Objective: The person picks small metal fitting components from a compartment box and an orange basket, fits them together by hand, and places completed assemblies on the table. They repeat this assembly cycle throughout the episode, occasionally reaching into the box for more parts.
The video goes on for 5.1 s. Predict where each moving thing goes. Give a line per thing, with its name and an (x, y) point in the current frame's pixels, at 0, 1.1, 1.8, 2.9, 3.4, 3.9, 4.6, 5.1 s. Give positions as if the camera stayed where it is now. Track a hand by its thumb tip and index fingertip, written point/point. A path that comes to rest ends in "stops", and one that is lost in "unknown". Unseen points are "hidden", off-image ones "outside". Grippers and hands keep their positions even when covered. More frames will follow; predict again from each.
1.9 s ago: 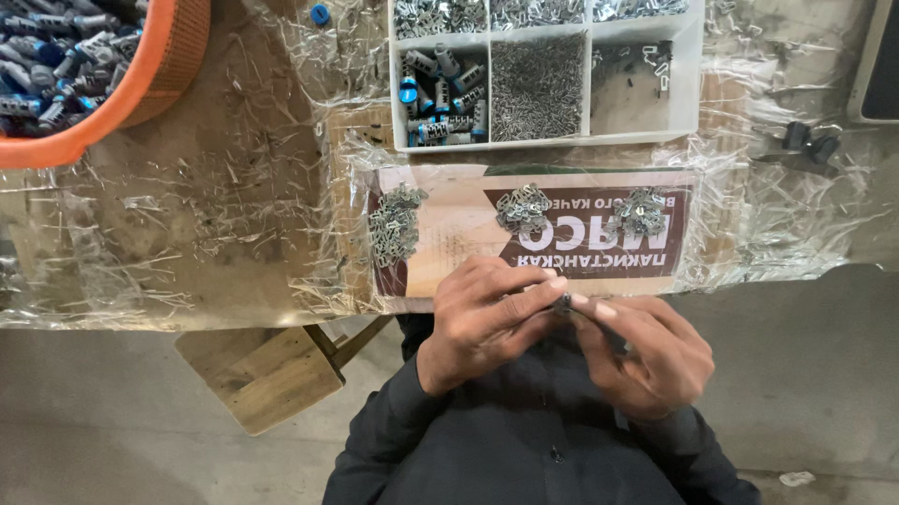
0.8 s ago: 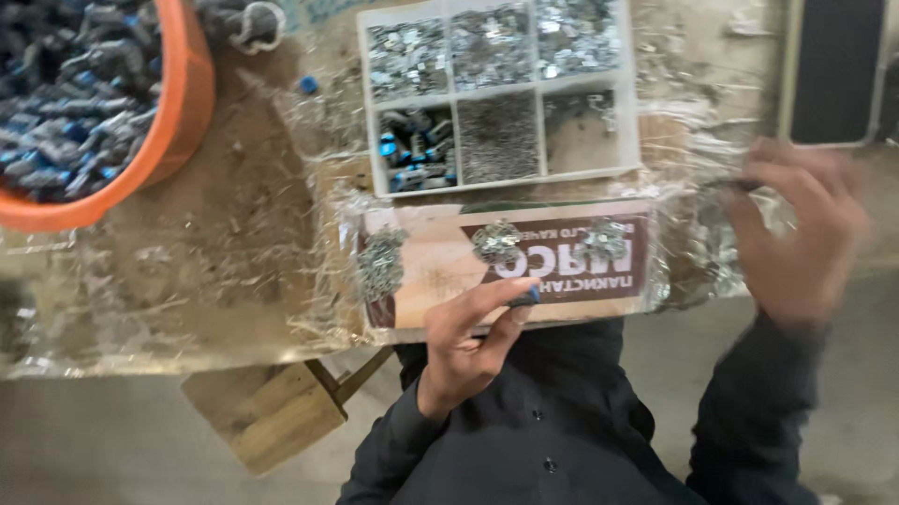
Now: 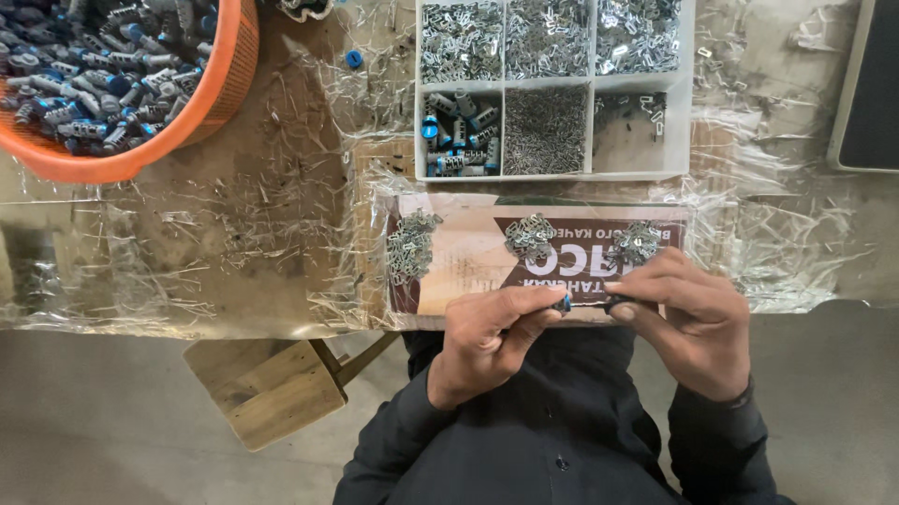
grey lock cylinder with blue cap: hidden hidden hidden hidden hidden (568, 207) (569, 182) (527, 120)
pair of black-headed keys: hidden hidden hidden (753, 166) (775, 171) stops
left hand: (556, 312)/(558, 293) (469, 289)/(460, 266) (481, 275)/(471, 259) (445, 124)/(456, 105) (450, 126)/(455, 111) (554, 233)/(551, 204) (558, 223)/(585, 157) (535, 146)/(524, 90)
right hand: (617, 310)/(618, 286) (726, 150)/(739, 104) outside (742, 189)/(762, 172) (633, 254)/(642, 238) (584, 235)/(593, 196) (587, 191)/(594, 103) (560, 107)/(569, 94)

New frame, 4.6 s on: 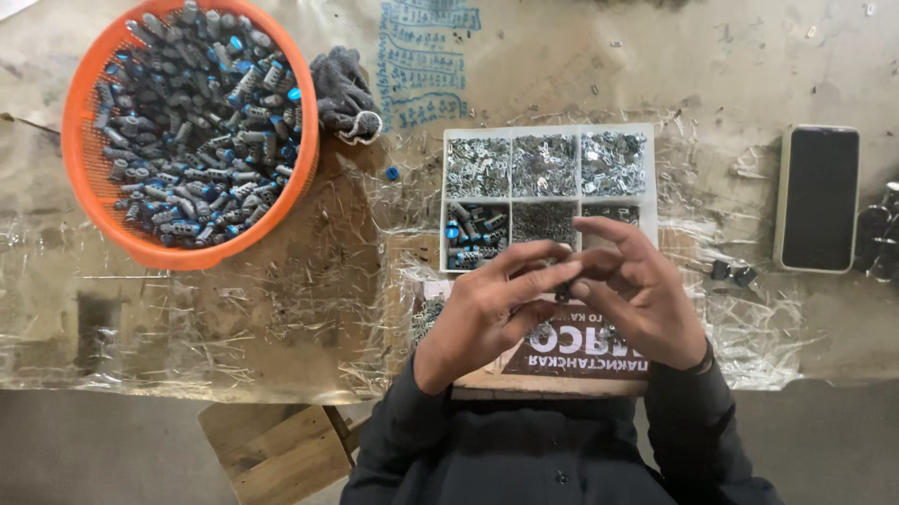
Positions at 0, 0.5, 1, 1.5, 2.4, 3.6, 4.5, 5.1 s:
grey lock cylinder with blue cap: (563, 282) (529, 230) (531, 233) stops
left hand: (556, 314)/(575, 267) (536, 249)/(526, 209) (539, 249)/(524, 214) (539, 253)/(526, 224) stops
right hand: (578, 287)/(581, 220) (555, 218)/(562, 209) (555, 225)/(561, 220) (551, 237)/(553, 235) (550, 231)/(549, 225) (558, 244)/(556, 238) (560, 246)/(557, 238) (553, 243)/(553, 231)

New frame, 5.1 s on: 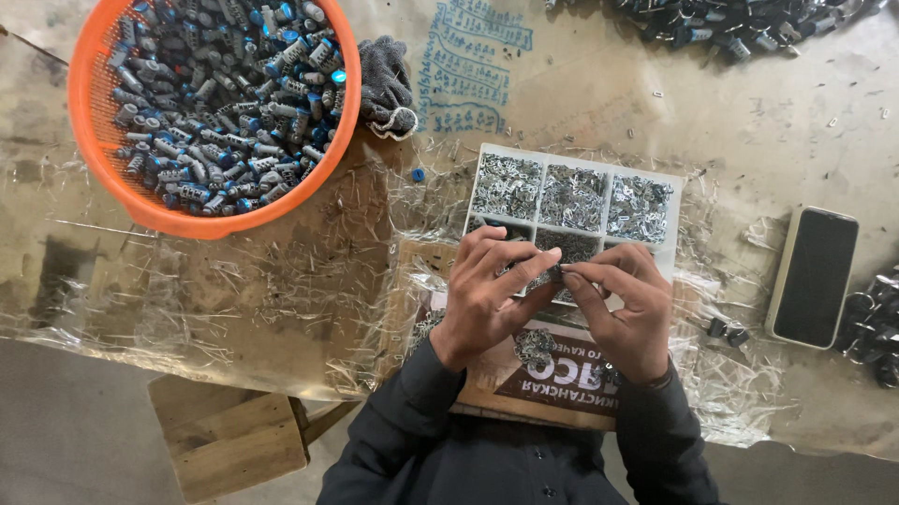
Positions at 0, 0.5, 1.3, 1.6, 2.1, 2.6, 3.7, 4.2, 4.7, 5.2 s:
grey lock cylinder with blue cap: (556, 272) (559, 280) (556, 269) (556, 270) (558, 276) (555, 283) (454, 408) (518, 437) (557, 446) (559, 451)
left hand: (555, 284)/(556, 254) (555, 284)/(562, 259) (553, 285)/(553, 252) (555, 284)/(553, 250) (558, 286)/(558, 259) (562, 297)/(554, 263) (470, 424)/(442, 394) (525, 455)/(516, 420) (552, 468)/(559, 431) (552, 470)/(558, 431)
right hand: (570, 278)/(571, 267) (569, 286)/(572, 272) (568, 250)/(573, 247) (572, 262)/(571, 262) (571, 264)/(571, 264) (614, 292)/(617, 280) (529, 437)/(553, 395) (566, 454)/(558, 443) (579, 447)/(589, 444) (577, 444)/(580, 446)

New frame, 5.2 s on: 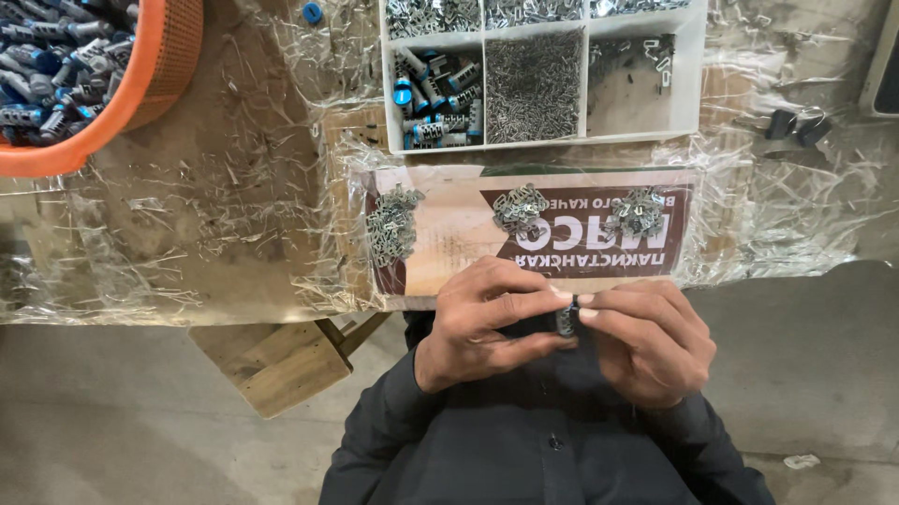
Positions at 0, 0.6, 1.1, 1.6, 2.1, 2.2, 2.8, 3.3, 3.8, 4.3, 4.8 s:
grey lock cylinder with blue cap: (566, 317) (576, 322) (574, 312) (575, 312) (573, 309) (570, 308) (572, 300) (519, 276) (518, 279) (548, 298) (558, 306)
left hand: (563, 339)/(560, 296) (565, 343)/(573, 306) (572, 332)/(575, 293) (572, 334)/(575, 292) (570, 328)/(567, 287) (568, 327)/(562, 286) (565, 319)/(566, 279) (526, 299)/(505, 255) (527, 301)/(508, 257) (551, 318)/(540, 278) (551, 324)/(551, 282)
right hand: (591, 305)/(593, 307) (591, 310)/(592, 296) (587, 306)/(592, 282) (610, 312)/(596, 290) (599, 297)/(609, 302) (583, 307)/(591, 300) (585, 306)/(586, 283) (553, 296)/(564, 257) (577, 317)/(576, 309) (565, 306)/(586, 308) (573, 300)/(598, 314)

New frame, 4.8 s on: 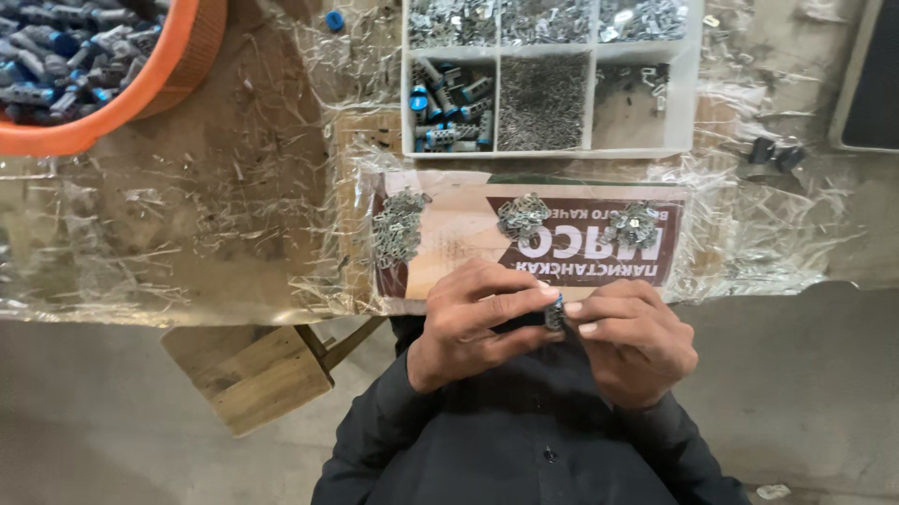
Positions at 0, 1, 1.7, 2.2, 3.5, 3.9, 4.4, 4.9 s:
grey lock cylinder with blue cap: (555, 314) (560, 323) (503, 293) (546, 304) (472, 287) (379, 274) (471, 276) (519, 303)
left hand: (547, 333)/(550, 290) (555, 344)/(556, 309) (509, 314)/(490, 274) (547, 329)/(539, 287) (481, 308)/(454, 268) (399, 287)/(358, 259) (480, 294)/(455, 254) (524, 327)/(509, 281)
right hand: (567, 310)/(592, 323) (568, 330)/(571, 306) (543, 313)/(532, 301) (576, 319)/(589, 312) (500, 297)/(504, 270) (427, 287)/(447, 197) (522, 316)/(516, 310) (556, 319)/(554, 280)

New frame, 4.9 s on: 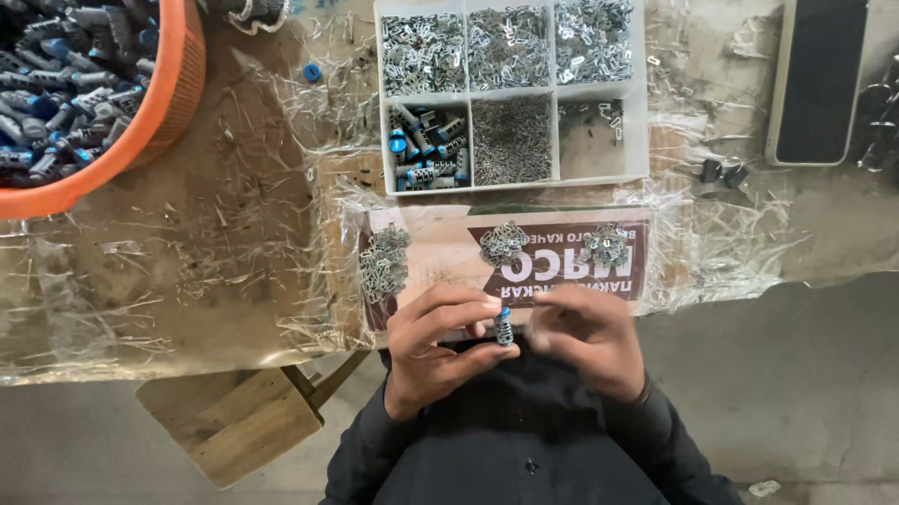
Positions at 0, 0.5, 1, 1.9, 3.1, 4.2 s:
grey lock cylinder with blue cap: (504, 327) (523, 329) (530, 340) (540, 330) (551, 315) (535, 305)
pair of black-headed keys: (723, 173) (723, 173) (723, 173) (723, 173) (723, 173) (579, 311)
left hand: (511, 350)/(493, 307) (525, 344)/(511, 308) (528, 361)/(521, 320) (546, 353)/(533, 311) (532, 328)/(547, 306) (525, 312)/(528, 293)
right hand: (540, 338)/(535, 302) (539, 334)/(547, 328) (546, 367)/(547, 352) (587, 307)/(598, 298) (602, 303)/(597, 299) (583, 323)/(591, 273)

